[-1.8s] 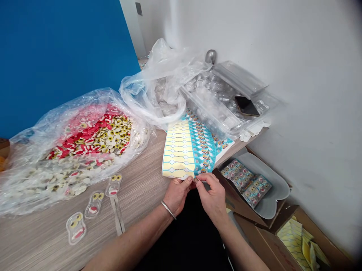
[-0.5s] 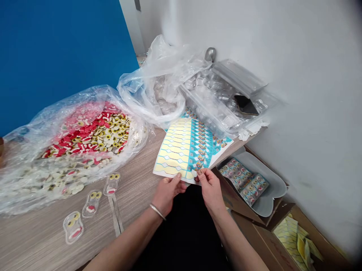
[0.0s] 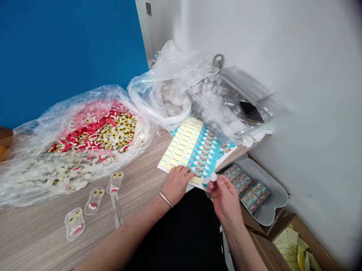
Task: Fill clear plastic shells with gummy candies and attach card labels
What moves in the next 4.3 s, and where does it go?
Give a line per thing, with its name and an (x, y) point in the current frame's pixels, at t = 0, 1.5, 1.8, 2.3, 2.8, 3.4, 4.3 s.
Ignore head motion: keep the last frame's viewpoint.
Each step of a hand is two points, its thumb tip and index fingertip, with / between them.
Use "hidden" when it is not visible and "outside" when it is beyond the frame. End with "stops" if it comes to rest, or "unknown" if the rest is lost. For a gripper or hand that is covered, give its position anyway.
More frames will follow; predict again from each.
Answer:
yellow and blue sticker sheet: (189, 153) (200, 165) stops
clear shell with gummy eyes and mouth: (115, 181) (124, 192) (127, 190) (134, 190) (138, 190) (110, 234) (106, 222)
blue printed label strip: (210, 179) (114, 188) (128, 195) (136, 190) (138, 190) (107, 235) (103, 220)
left hand: (193, 179)/(200, 176) (97, 199)/(104, 202) (118, 198)/(120, 206) (128, 189)/(128, 194) (129, 188)/(128, 176) (102, 249)/(109, 251) (98, 222)/(108, 214)
right hand: (217, 176)/(215, 181) (134, 197)/(130, 191) (143, 184)/(141, 176) (142, 188)/(144, 184) (144, 186)/(143, 178) (117, 225)/(112, 221) (106, 215)/(120, 215)

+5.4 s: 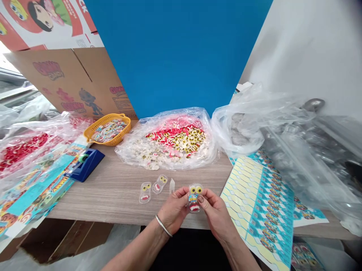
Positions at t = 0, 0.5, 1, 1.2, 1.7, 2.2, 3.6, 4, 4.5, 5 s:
yellow and blue sticker sheet: (259, 211) (259, 211) (250, 198) (251, 199) (240, 190) (245, 192) (237, 194) (245, 196) (256, 210) (256, 210)
clear shell with gummy eyes and mouth: (195, 198) (156, 168) hidden hidden hidden hidden hidden hidden hidden hidden
blue printed label strip: (194, 199) (156, 167) hidden hidden hidden hidden hidden hidden hidden hidden
blue printed label strip: hidden hidden hidden hidden hidden (256, 228) (253, 227) (260, 232) (212, 186) (122, 174)
left hand: (193, 192)/(194, 192) (161, 160)/(161, 166) (173, 151)/(171, 147) (234, 208)/(226, 190) (246, 216)/(238, 205) (252, 219)/(249, 213) (239, 218)/(238, 221) (252, 238)/(261, 238) (199, 193)/(205, 199) (119, 184)/(122, 187)
right hand: (198, 195)/(196, 197) (179, 193)/(177, 191) (262, 207)/(259, 203) (268, 216)/(262, 211) (254, 211)/(251, 207) (251, 226)/(249, 222) (256, 221)/(252, 223) (267, 225)/(264, 226) (204, 204)/(200, 195) (154, 192)/(157, 175)

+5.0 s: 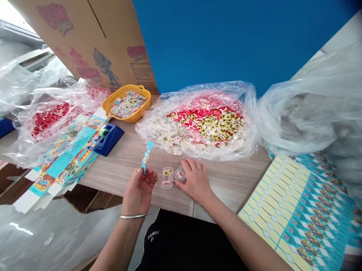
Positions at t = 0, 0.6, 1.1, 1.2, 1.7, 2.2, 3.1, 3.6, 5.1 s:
clear shell with gummy eyes and mouth: (181, 172) (213, 199) (218, 196) (218, 196) (213, 195) (180, 215) (225, 214) (241, 200) hidden
blue printed label strip: (147, 157) (218, 191) (219, 202) (218, 199) (213, 192) (175, 217) (221, 210) (236, 201) hidden
left hand: (144, 168)/(146, 171) (205, 189)/(202, 198) (213, 198)/(202, 204) (212, 195)/(203, 200) (212, 190)/(199, 189) (183, 215)/(181, 218) (226, 213)/(222, 211) (232, 196)/(225, 192) unknown
right hand: (177, 180)/(181, 162) (227, 203)/(223, 187) (227, 204)/(225, 204) (227, 202)/(225, 200) (220, 198)/(218, 190) (186, 212)/(185, 204) (224, 210)/(223, 205) (244, 199)/(240, 200) outside

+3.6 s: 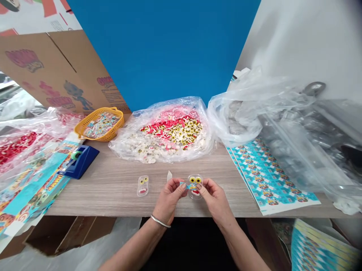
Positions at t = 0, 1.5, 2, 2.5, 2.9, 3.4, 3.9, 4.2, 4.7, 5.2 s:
yellow and blue sticker sheet: (322, 248) (322, 248) (319, 256) outside hidden outside (298, 195) (276, 210) (261, 205) (261, 218)
right hand: (196, 184)/(197, 187) (310, 255)/(318, 252) outside outside outside outside/(360, 219) outside (340, 220)/(339, 202) (311, 225)/(301, 207) (257, 219)/(257, 198)

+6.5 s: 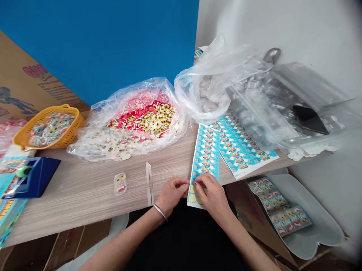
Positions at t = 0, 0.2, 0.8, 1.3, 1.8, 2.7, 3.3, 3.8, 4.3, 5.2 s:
clear shell with gummy eyes and mouth: (120, 184) (120, 184) (120, 184) (120, 184) (120, 184) (119, 185) (113, 212) (95, 224) (137, 193) (153, 176)
blue printed label strip: hidden hidden (197, 185) (201, 179) (200, 170) (119, 184) (110, 213) (92, 225) (133, 193) (150, 177)
left hand: (192, 185)/(192, 185) (196, 187)/(194, 186) (198, 187)/(196, 187) (188, 186)/(188, 177) (188, 178)/(195, 177) (114, 186)/(113, 184) (105, 221)/(99, 237) (88, 223)/(93, 223) (130, 191)/(137, 186) (145, 172)/(149, 171)
right hand: (199, 183)/(196, 184) (197, 186)/(192, 186) (198, 186)/(193, 185) (203, 176)/(201, 182) (203, 178)/(200, 176) (125, 182)/(124, 178) (120, 204)/(116, 200) (105, 215)/(112, 212) (128, 200)/(138, 180) (154, 174)/(155, 177)

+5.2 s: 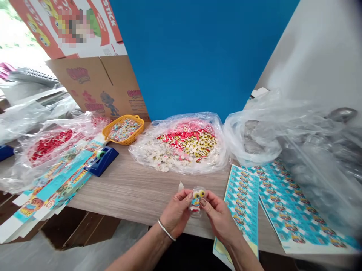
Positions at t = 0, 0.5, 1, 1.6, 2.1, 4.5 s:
yellow and blue sticker sheet: (240, 215) (240, 215) (239, 217) (248, 225) outside (308, 212)
clear shell with gummy eyes and mouth: (197, 201) (160, 166) hidden hidden hidden hidden
blue printed label strip: (196, 202) (159, 165) hidden hidden hidden hidden
left hand: (195, 195)/(195, 195) (162, 161)/(162, 168) unknown
right hand: (201, 201)/(198, 203) (182, 186)/(181, 179) (265, 223)/(268, 220) (266, 217)/(265, 208) outside/(344, 238) (300, 229)/(297, 219)

